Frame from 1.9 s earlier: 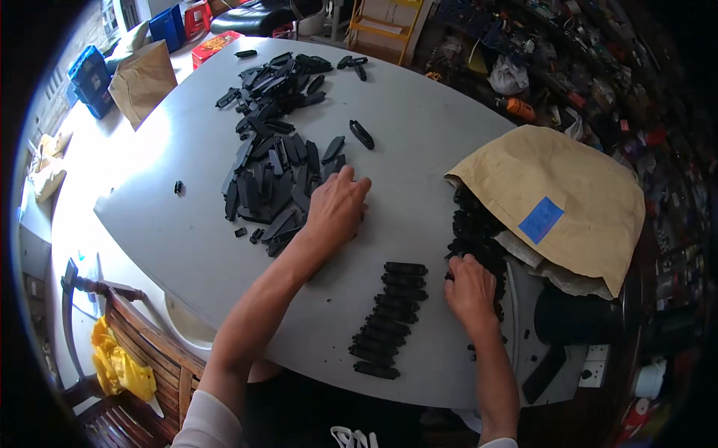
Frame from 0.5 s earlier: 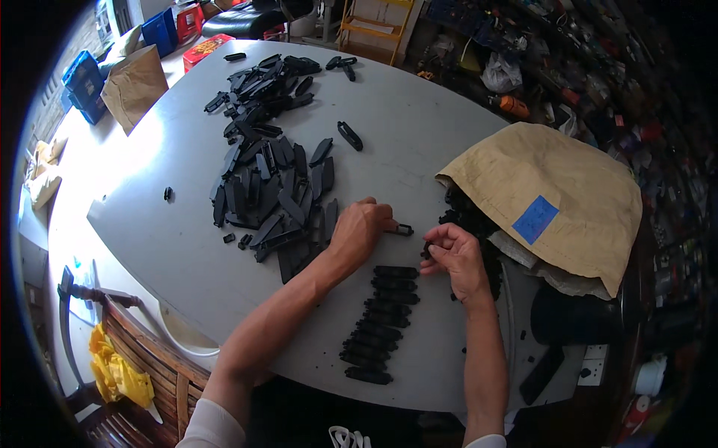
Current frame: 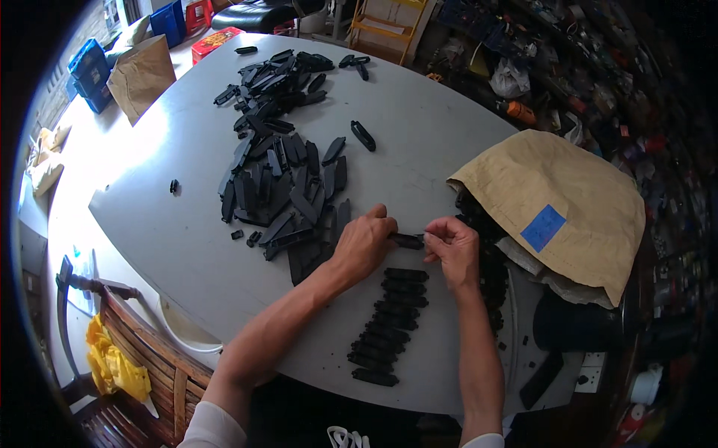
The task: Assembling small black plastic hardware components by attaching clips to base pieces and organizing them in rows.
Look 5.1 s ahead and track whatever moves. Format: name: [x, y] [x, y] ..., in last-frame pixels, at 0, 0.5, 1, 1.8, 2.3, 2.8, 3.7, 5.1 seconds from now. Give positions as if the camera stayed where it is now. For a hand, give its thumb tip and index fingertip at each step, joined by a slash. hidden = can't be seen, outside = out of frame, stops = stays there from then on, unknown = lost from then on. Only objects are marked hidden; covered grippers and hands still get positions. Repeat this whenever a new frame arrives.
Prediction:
long black plastic base piece: [406, 241] [402, 240] [403, 242] [404, 247] [401, 248] [401, 245] [392, 243] [400, 262]
left hand: [390, 245]/[390, 232] [392, 247]/[392, 235] [392, 248]/[391, 237] [386, 248]/[390, 239] [381, 250]/[387, 236] [380, 247]/[385, 232] [386, 249]/[386, 238] [361, 213]/[371, 197]
right hand: [425, 233]/[427, 231] [413, 228]/[415, 234] [416, 235]/[422, 238] [412, 243]/[415, 237] [463, 264]/[467, 262] [464, 294]/[467, 291] [402, 236]/[407, 237] [456, 283]/[465, 279]

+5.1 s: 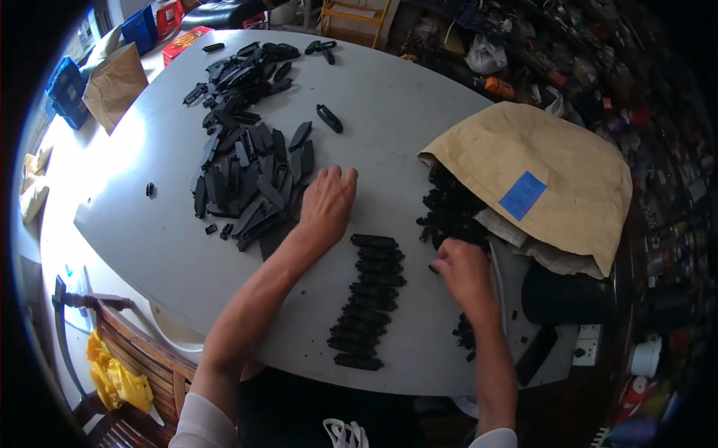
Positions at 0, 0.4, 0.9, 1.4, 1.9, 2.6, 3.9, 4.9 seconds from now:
small black plastic clip: [434, 268] [429, 259] [422, 247] [399, 209] hidden hidden hidden hidden
left hand: [334, 196]/[343, 180] [322, 192]/[313, 186] [370, 215]/[372, 197] [371, 219]/[374, 205] [367, 221]/[371, 207] [362, 221]/[363, 207] [356, 216]/[356, 207] [360, 223]/[360, 207]
right hand: [437, 261]/[446, 256] [437, 269]/[437, 262] [424, 245]/[426, 241] [398, 208]/[401, 207] [386, 204]/[388, 204] [377, 205]/[382, 205] [431, 202]/[436, 209] [445, 235]/[451, 232]

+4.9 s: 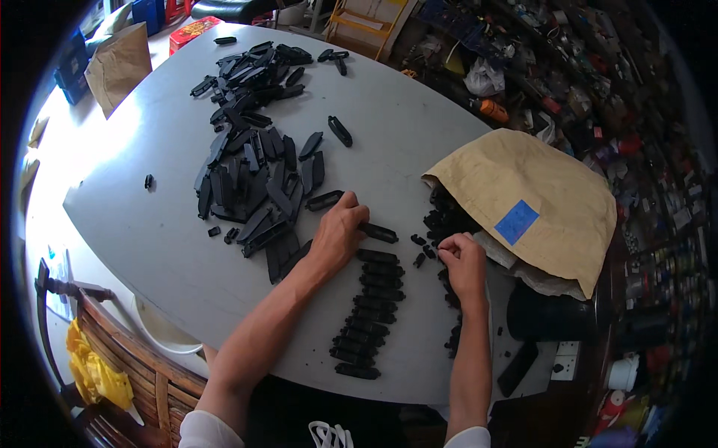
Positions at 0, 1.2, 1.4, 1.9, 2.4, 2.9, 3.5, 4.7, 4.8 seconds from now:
long black plastic base piece: [378, 232] [376, 232] [377, 231] [377, 231] [379, 232] [373, 232] [374, 242] [382, 252] [382, 252]
long black plastic base piece: [324, 200] [324, 200] [324, 200] [324, 200] [324, 200] [324, 200] [324, 200] [353, 203] [358, 202]
small black plastic clip: [420, 260] [420, 260] [420, 260] [427, 261] [400, 233] hidden hidden hidden hidden
left hand: [359, 235]/[362, 221] [359, 236]/[361, 222] [359, 237]/[362, 221] [359, 236]/[360, 223] [361, 236]/[361, 224] [361, 237]/[364, 224] [361, 244]/[364, 234] [338, 203]/[341, 194] [345, 205]/[348, 196]
right hand: [439, 252]/[445, 250] [451, 234]/[454, 238] [429, 251]/[440, 255] [437, 261]/[433, 254] [402, 238]/[402, 226] [396, 236]/[390, 229] [389, 242]/[393, 238] [429, 238]/[434, 233] [428, 236]/[433, 230]

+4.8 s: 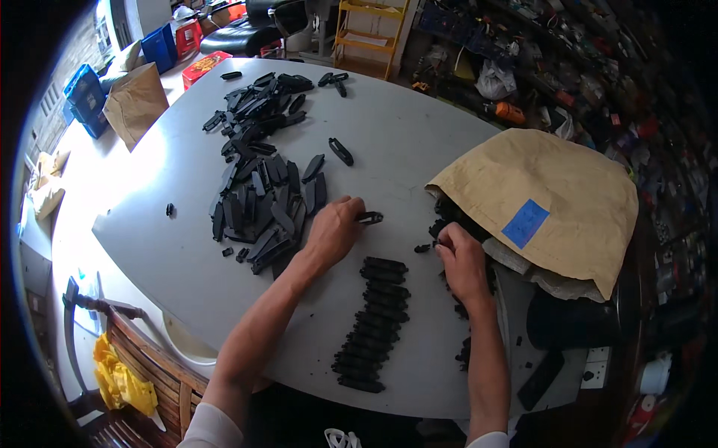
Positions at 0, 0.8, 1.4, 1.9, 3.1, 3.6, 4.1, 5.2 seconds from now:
long black plastic base piece: [363, 218] [390, 238] [389, 241] [393, 245] [391, 242] [392, 242] [389, 241] [400, 246]
small black plastic clip: [435, 243] [400, 235] hidden hidden hidden hidden hidden hidden
left hand: [355, 222]/[357, 213] [377, 245]/[382, 230] [379, 246]/[384, 231] [376, 246]/[384, 232] [376, 245]/[381, 228] [375, 244]/[381, 226] [380, 246]/[380, 232] [381, 247]/[381, 235]
right hand: [438, 247]/[443, 241] [404, 240]/[404, 230] [404, 243]/[401, 236] [405, 240]/[407, 233] [505, 342]/[507, 336] [505, 347]/[507, 347] [398, 234]/[399, 233] [393, 241]/[404, 238]

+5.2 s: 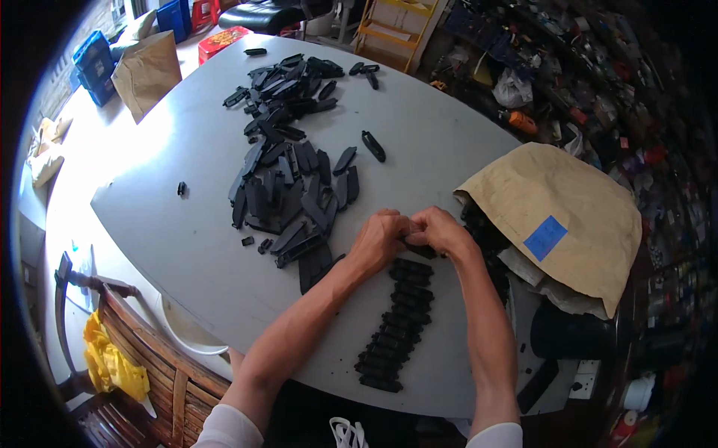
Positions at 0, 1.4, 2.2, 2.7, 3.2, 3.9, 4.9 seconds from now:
long black plastic base piece: [352, 184] hidden [378, 196] [414, 205] [419, 211] [414, 215] [415, 229]
small black plastic clip: hidden [438, 234] [439, 229] [441, 217] [430, 212] hidden hidden
left hand: [397, 246]/[398, 235] [344, 178]/[346, 166] [362, 195]/[370, 187] [396, 210]/[399, 199] [394, 212]/[402, 204] [391, 215]/[404, 209] [394, 227]/[407, 220]
right hand: [407, 240]/[418, 238] [441, 237]/[441, 233] [442, 230]/[437, 225] [439, 220]/[437, 210] [427, 218]/[428, 208] [424, 218]/[424, 210] [423, 222]/[419, 220]

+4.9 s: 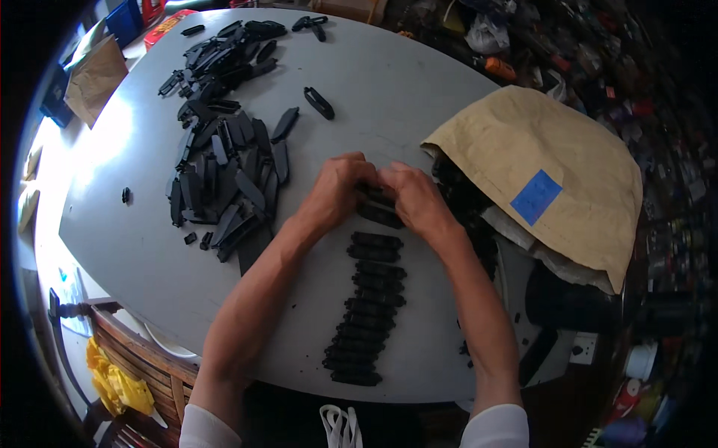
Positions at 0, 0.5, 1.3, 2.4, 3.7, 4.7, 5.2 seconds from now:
small black plastic clip: hidden [460, 319] [448, 311] [441, 321] stops
right hand: [391, 184]/[386, 182] [474, 310]/[479, 306] [461, 310]/[463, 306] [470, 360]/[478, 357] [381, 181]/[389, 176] [377, 190]/[380, 185] [375, 181]/[380, 182]

